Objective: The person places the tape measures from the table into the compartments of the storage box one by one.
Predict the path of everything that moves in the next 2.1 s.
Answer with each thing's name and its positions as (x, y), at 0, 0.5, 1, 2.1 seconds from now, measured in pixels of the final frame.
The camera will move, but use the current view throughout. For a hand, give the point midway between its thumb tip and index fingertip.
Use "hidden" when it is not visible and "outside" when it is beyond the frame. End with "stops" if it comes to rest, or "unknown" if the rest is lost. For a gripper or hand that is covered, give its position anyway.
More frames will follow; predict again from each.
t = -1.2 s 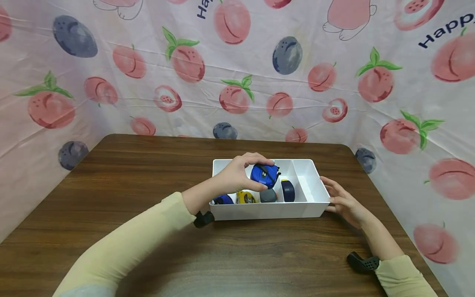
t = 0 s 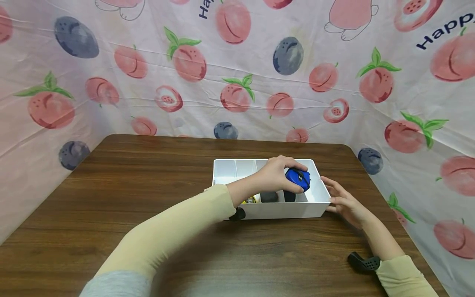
blue and black tape measure: (298, 179) (309, 181) (316, 187) (314, 195)
left hand: (296, 180) (307, 182) (314, 189) (309, 196)

